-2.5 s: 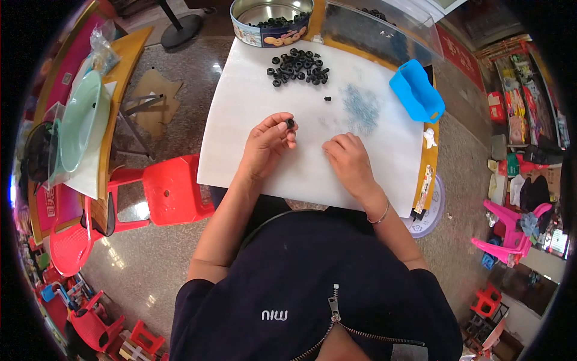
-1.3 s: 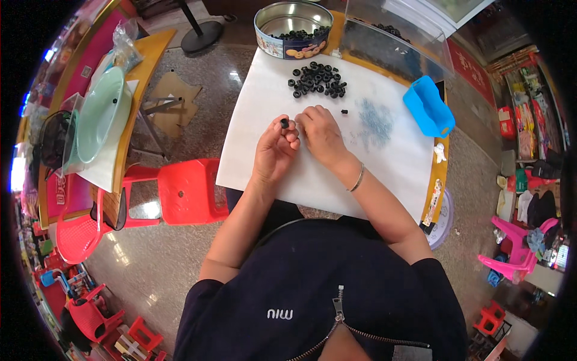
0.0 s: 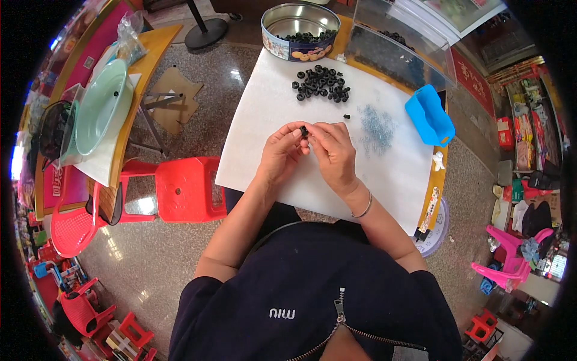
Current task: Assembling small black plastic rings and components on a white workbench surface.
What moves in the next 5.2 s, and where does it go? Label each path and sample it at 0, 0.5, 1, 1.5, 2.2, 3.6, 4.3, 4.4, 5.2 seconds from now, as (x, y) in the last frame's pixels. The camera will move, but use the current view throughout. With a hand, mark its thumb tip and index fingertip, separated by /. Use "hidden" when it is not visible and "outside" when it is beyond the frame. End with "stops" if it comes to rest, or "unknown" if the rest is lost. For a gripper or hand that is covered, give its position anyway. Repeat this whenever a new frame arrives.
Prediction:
small black plastic insert: (347, 116) (346, 116) (325, 129) (313, 132) (312, 133) (314, 136) hidden hidden hidden
left hand: (297, 131)/(305, 126) (297, 129)/(304, 124) (300, 131)/(307, 126) (303, 133)/(310, 129) (306, 133)/(311, 129) (309, 135)/(315, 131) (308, 134)/(317, 131) (305, 133)/(315, 130) (295, 126)/(309, 124)
right hand: (313, 138)/(309, 126) (354, 116)/(351, 114) (327, 133)/(325, 128) (321, 135)/(317, 129) (319, 135)/(316, 128) (321, 137)/(317, 132) (318, 144)/(314, 133) (317, 144)/(314, 131) (379, 60)/(381, 51)

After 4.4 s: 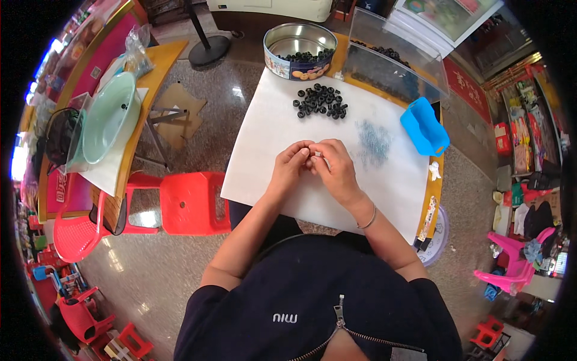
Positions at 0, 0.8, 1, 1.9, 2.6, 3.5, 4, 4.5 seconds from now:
black plastic ring: hidden hidden hidden (325, 105) hidden (303, 144) stops
left hand: (306, 148)/(315, 146) (296, 142)/(309, 140) (291, 139)/(308, 140) (301, 142)/(313, 142) (303, 144)/(311, 140) (296, 143)/(305, 138) stops
right hand: (317, 158)/(314, 147) (373, 76)/(375, 68) (398, 49)/(400, 43) (329, 109)/(328, 103) (315, 150)/(309, 141) (332, 176)/(335, 170) (369, 163)/(370, 159) (364, 188)/(365, 184)

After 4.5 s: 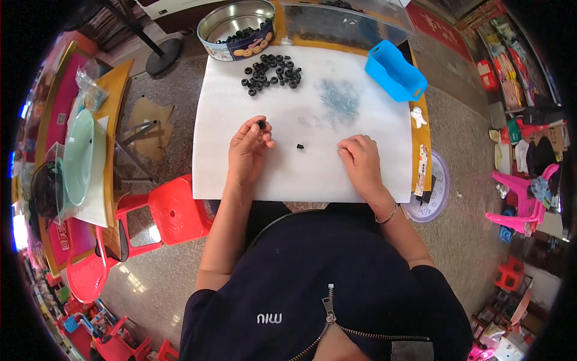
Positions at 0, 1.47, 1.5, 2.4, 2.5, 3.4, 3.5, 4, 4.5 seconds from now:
black plastic ring: (261, 125) (265, 123) (264, 124) (271, 128) (272, 129) (276, 127) (276, 127) (278, 129) hidden
small black plastic insert: (300, 146) (300, 146) (300, 146) (268, 124) (269, 126) (277, 126) (277, 127) (280, 130) hidden
left hand: (255, 124)/(264, 118) (258, 123)/(267, 118) (258, 123)/(267, 118) (265, 127)/(273, 121) (265, 126)/(273, 121) (276, 129)/(281, 122) (276, 130)/(282, 123) (276, 130)/(284, 124) (281, 132)/(287, 127)
right hand: (342, 152)/(342, 147) (314, 139)/(312, 134) (312, 145)/(310, 140) (276, 125)/(272, 120) (277, 126)/(273, 122) (284, 127)/(283, 123) (284, 128)/(282, 123) (287, 130)/(283, 124) (287, 134)/(281, 127)

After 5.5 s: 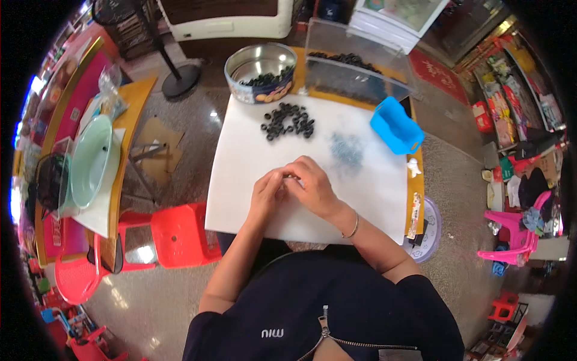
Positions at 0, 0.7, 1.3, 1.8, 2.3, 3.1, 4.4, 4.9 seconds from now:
black plastic ring: hidden hidden (289, 137) (284, 171) stops
left hand: (277, 172)/(290, 173) (272, 165)/(286, 166) (275, 166)/(286, 164) (275, 167)/(284, 167) (274, 167)/(281, 165) (277, 167)/(284, 166) stops
right hand: (290, 178)/(288, 171) (322, 104)/(321, 101) (293, 142)/(290, 133) (292, 174)/(287, 163) (316, 167)/(317, 163) (288, 170)/(285, 168) (296, 154)/(291, 151) (294, 165)/(287, 158)

